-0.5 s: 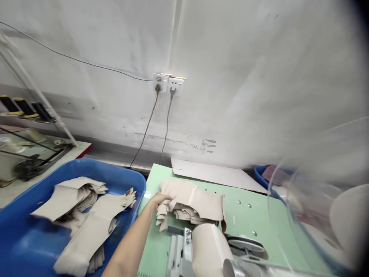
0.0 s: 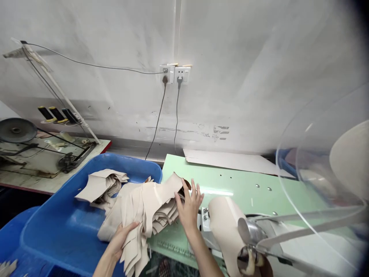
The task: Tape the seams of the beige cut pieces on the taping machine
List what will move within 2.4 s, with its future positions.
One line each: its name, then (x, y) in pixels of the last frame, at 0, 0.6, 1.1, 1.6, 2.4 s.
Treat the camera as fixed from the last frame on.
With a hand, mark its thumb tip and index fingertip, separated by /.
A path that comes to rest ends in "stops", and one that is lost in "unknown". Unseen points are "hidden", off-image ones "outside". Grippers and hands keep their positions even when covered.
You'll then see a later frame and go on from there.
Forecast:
stack of beige cut pieces: (150, 212) (147, 239) (166, 248) stops
single beige seamed piece: hidden hidden (170, 229) outside (214, 219)
left hand: (140, 221)/(137, 217) (166, 210)/(167, 203) (167, 233)/(174, 233) (242, 265)/(227, 271) (223, 195)/(215, 198)
right hand: (176, 193)/(180, 181) (174, 242)/(164, 235) (180, 263)/(176, 229) outside unknown

